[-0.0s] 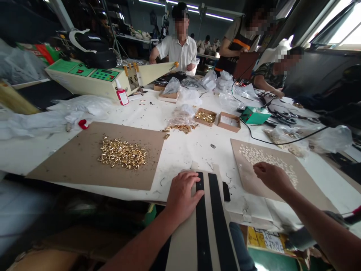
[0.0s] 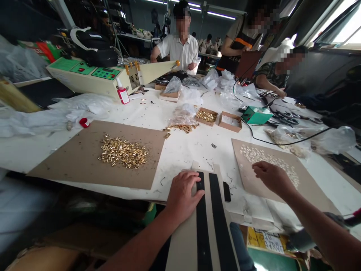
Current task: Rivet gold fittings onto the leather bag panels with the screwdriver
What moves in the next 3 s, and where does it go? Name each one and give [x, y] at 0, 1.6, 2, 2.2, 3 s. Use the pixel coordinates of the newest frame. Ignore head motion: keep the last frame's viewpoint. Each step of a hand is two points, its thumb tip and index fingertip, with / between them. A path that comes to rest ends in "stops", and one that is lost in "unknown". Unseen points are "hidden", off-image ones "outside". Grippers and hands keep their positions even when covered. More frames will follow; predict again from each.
beige leather panel with three black stripes: [201, 224] [198, 231] [200, 221] [200, 224] [201, 227]
grey electric screwdriver with orange strap: [309, 236] [309, 236] [309, 236] [312, 227] [233, 159]
right hand: [253, 169]/[250, 170] [204, 180]/[202, 179] [298, 235]/[299, 233] [298, 226]/[306, 227] [208, 163]/[210, 163]

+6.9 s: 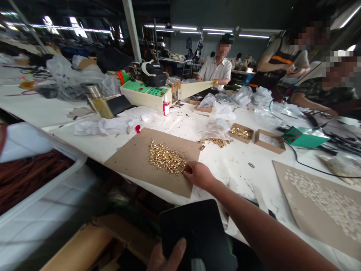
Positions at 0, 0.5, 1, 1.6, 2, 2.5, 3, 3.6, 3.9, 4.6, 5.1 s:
beige leather panel with two black stripes and black back: hidden [199, 237] [206, 229] [218, 211] [216, 204] stops
small gold fitting: [183, 173] [187, 171] [193, 171] [252, 193] [249, 197] [246, 201] [248, 202] [247, 202] [250, 202] hidden hidden
right hand: [186, 173]/[184, 172] [190, 173]/[188, 171] [193, 174]/[190, 172] [248, 195]/[241, 196] [252, 205]/[242, 207] [243, 202]/[243, 204] [247, 203]/[241, 204] [249, 201]/[241, 202] [244, 204]/[243, 202] stops

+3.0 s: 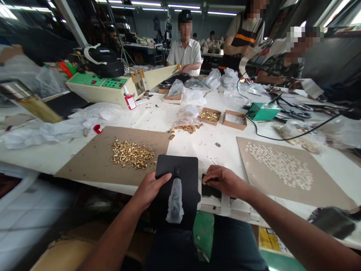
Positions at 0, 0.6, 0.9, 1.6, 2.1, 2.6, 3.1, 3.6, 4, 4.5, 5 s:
beige leather panel with two black stripes and black back: [177, 192] [177, 191] [177, 191] [177, 193] [177, 192] [177, 192] [176, 192] [192, 220] [224, 232] [212, 257] [205, 227]
left hand: [172, 174]/[173, 171] [173, 174]/[173, 172] [173, 174]/[173, 172] [173, 174]/[173, 173] [173, 174]/[173, 172] [173, 174]/[173, 171] [174, 175]/[173, 172] [184, 208]/[180, 197] outside/[224, 221] [210, 222]/[204, 205] [203, 182]/[200, 175]
right hand: [208, 183]/[203, 184] [211, 180]/[204, 182] [206, 184]/[205, 182] [206, 183]/[204, 183] [205, 183]/[205, 184] [206, 182]/[203, 183] [207, 182]/[204, 183] [202, 239]/[198, 198] [221, 252]/[202, 212] [223, 225]/[211, 216] [212, 184]/[213, 190]

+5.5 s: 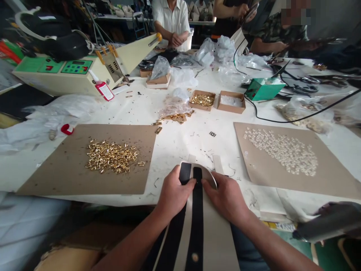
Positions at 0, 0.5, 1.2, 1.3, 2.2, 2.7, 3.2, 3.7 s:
beige leather panel with two black stripes and black back: [196, 224] [199, 222] [202, 192] [202, 192] [202, 205] [200, 202] [198, 225] [200, 208]
small white washer: hidden hidden hidden hidden hidden hidden [197, 182] [193, 176]
left hand: [194, 178]/[191, 175] [190, 178]/[184, 160] [195, 180]/[195, 173] [195, 181]/[194, 174] [194, 186]/[196, 179] [193, 186]/[196, 179] [197, 189]/[197, 180] [195, 182]/[196, 174]
right hand: [204, 179]/[208, 187] [204, 179]/[208, 186] [255, 149]/[252, 144] [264, 147]/[259, 142] [256, 154]/[254, 154] unknown

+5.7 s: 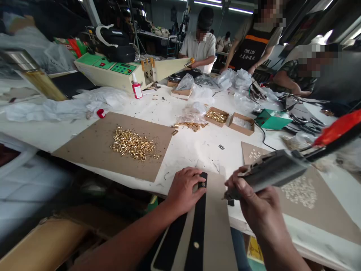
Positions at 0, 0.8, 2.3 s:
grey electric screwdriver with orange strap: [268, 174] [222, 156] hidden
right hand: [240, 181]/[235, 180] [208, 163]/[214, 171] unknown

